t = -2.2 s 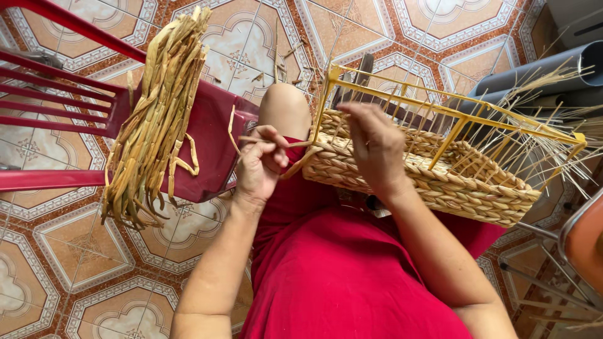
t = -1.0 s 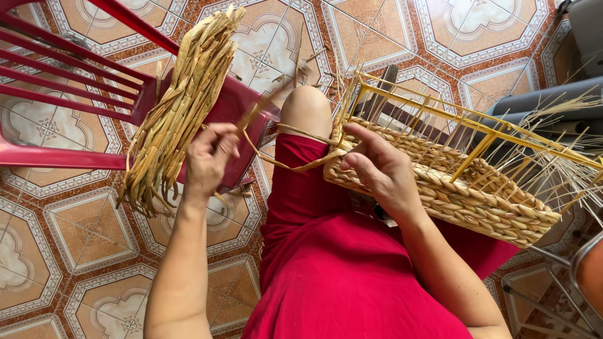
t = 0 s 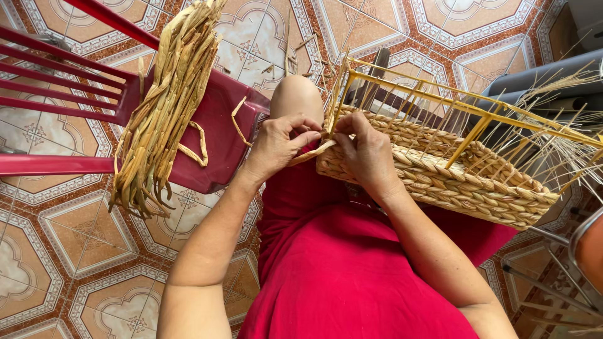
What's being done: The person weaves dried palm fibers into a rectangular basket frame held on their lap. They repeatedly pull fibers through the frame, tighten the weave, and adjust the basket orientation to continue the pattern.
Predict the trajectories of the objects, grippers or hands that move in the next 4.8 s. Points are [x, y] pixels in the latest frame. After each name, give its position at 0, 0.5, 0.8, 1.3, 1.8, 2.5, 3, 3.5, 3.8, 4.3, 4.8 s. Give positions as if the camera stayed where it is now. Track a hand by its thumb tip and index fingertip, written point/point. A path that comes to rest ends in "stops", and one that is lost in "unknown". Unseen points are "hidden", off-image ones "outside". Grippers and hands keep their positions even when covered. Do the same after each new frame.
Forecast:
woven basket with yellow wire frame: [443, 158] [445, 157] [448, 157] [445, 156] [440, 158] [492, 174] [461, 191] [472, 209] [466, 198] [444, 184] [458, 199]
dried palm fiber strand: [283, 135] [290, 133] [291, 132] [309, 134] [275, 133] [317, 124] [388, 269] [401, 276] [394, 280] [411, 302] outside
left hand: [318, 135]/[319, 127] [324, 132]/[324, 126] [324, 136]/[326, 132] [321, 156]/[302, 144] [321, 137]/[319, 126] [289, 78]/[294, 69] [388, 181]/[393, 124] [409, 226]/[428, 207] [426, 219]/[436, 212] [536, 266]/[549, 245] [516, 312]/[538, 261]
right hand: [336, 132]/[342, 124] [340, 131]/[347, 120] [343, 132]/[347, 121] [342, 141]/[344, 127] [343, 141]/[339, 123] [383, 134]/[386, 127] [543, 241]/[554, 221] [529, 246]/[556, 239] [519, 251]/[538, 245] [525, 246]/[537, 244] [517, 238]/[531, 233]

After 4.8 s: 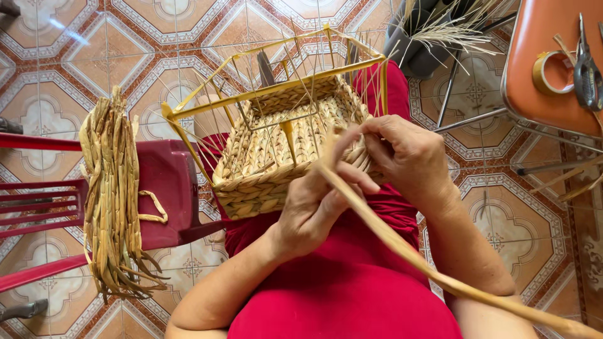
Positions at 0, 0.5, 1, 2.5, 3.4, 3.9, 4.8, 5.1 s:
dried palm fiber strand: [410, 252] [353, 192] [236, 178] [277, 168] [246, 184] [251, 194] [208, 203] [306, 196]
left hand: [346, 183]/[353, 139] [358, 201]/[351, 155] [336, 165]/[337, 147] [350, 153]/[352, 139] [352, 188]/[326, 168] [289, 137]/[316, 160] [340, 190]/[334, 169] [303, 168]/[303, 156]
right hand: [365, 136]/[368, 125] [374, 132]/[377, 125] [364, 157]/[360, 131] [364, 144]/[364, 132] [364, 137]/[363, 120] [345, 155]/[343, 141] [343, 154]/[333, 143] [336, 155]/[335, 141]

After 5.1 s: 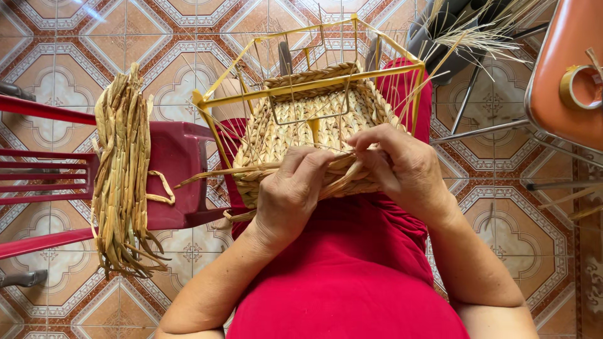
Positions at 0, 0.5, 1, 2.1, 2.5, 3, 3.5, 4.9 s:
dried palm fiber strand: [325, 191] [343, 178] [315, 167] [302, 178] [237, 187] [305, 175] hidden [293, 192]
left hand: [324, 163]/[327, 150] [337, 188]/[335, 149] [310, 177]/[311, 161] [300, 169]/[291, 167] [309, 192]/[306, 179] [315, 200]/[306, 188] [310, 147]/[307, 145] [295, 169]/[292, 148]
right hand: [358, 152]/[359, 138] [367, 145]/[374, 140] [348, 168]/[347, 148] [342, 150]/[347, 145] [349, 174]/[333, 157] [335, 159]/[337, 148] [326, 151]/[329, 148] [337, 151]/[336, 132]

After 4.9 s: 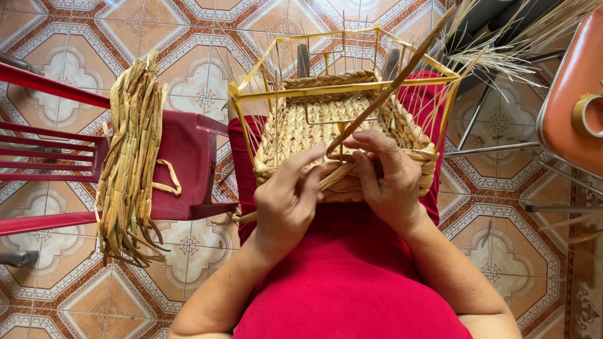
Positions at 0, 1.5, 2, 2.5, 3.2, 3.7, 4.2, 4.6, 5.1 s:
dried palm fiber strand: [316, 186] [305, 197] [305, 197] [340, 169] [259, 118] [274, 137] [266, 150] [291, 165] [236, 165]
left hand: [316, 164]/[314, 143] [244, 147]/[253, 143] [227, 186]/[231, 177] [327, 180]/[341, 135] [324, 183]/[318, 166] [328, 158]/[330, 152] [280, 173]/[254, 160] [287, 178]/[278, 168] [306, 191]/[295, 166]
right hand: [358, 150]/[361, 131] [441, 138]/[445, 118] [446, 125]/[454, 109] [371, 146]/[373, 123] [341, 150]/[340, 137] [355, 147]/[351, 136] [337, 158]/[334, 146] [340, 145]/[344, 139] [367, 131]/[366, 127]

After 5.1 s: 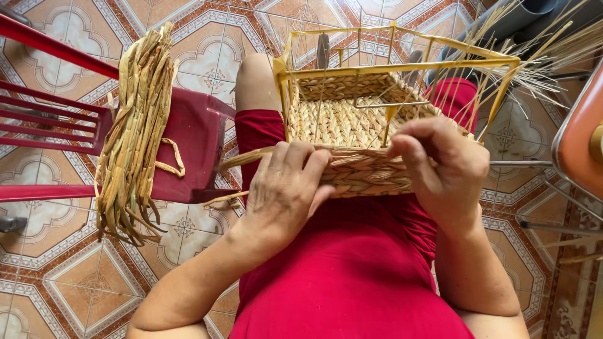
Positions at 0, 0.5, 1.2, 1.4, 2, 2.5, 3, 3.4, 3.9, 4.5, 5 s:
woven basket with yellow wire frame: [382, 122] [380, 124] [372, 126] [368, 132] [361, 133] [363, 127] [374, 123] [374, 123] [376, 122] stops
dried palm fiber strand: [264, 153] [302, 162] [309, 184] [311, 190] [286, 196] [286, 196] [286, 196] [286, 196] hidden hidden hidden
dried palm fiber strand: hidden hidden hidden hidden hidden [154, 156] [299, 250] [291, 206] [278, 175] [254, 176] [260, 173]
left hand: [329, 189]/[323, 162] [344, 222]/[322, 200] [336, 189]/[336, 172] [312, 172]/[305, 152] [172, 146]/[160, 142] [159, 143]/[160, 143] [217, 249]/[227, 241] [240, 223]/[242, 200] [329, 167]/[332, 153] [339, 167]/[334, 148] [330, 207]/[334, 148]
right hand: [402, 135]/[401, 129] [353, 161]/[355, 149] [349, 165]/[350, 146] [349, 158]/[348, 155] [429, 158]/[426, 158] [414, 166]/[408, 160] [316, 248]/[298, 195] [317, 223]/[314, 210] [361, 157]/[363, 135] [360, 184]/[364, 178] [349, 141]/[352, 137]

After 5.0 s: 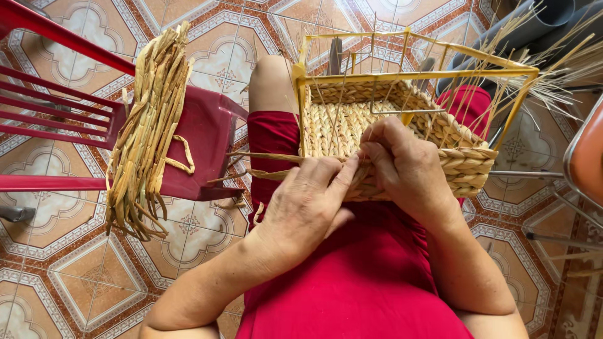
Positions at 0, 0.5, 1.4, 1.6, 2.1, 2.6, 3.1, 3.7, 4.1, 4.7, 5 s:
dried palm fiber strand: [278, 174] [298, 152] [265, 157] [301, 182] [307, 172] [253, 154] [291, 199] [195, 201] [194, 201] [192, 213] [172, 213]
left hand: [347, 211]/[354, 152] [309, 176]/[301, 156] [310, 176]/[303, 142] [293, 180]/[291, 168] [307, 186]/[307, 171] [229, 135]/[268, 147] [305, 164]/[314, 162] [272, 178]/[239, 154] [302, 164]/[285, 143] [306, 210]/[294, 155] [286, 181]/[300, 165]
right hand: [367, 145]/[371, 142] [343, 161]/[345, 151] [342, 158]/[335, 149] [339, 158]/[337, 151] [350, 161]/[353, 149] [336, 165]/[341, 154] [348, 160]/[348, 149] [326, 172]/[322, 155] [329, 163]/[318, 153] [330, 155]/[337, 146] [325, 178]/[325, 158]

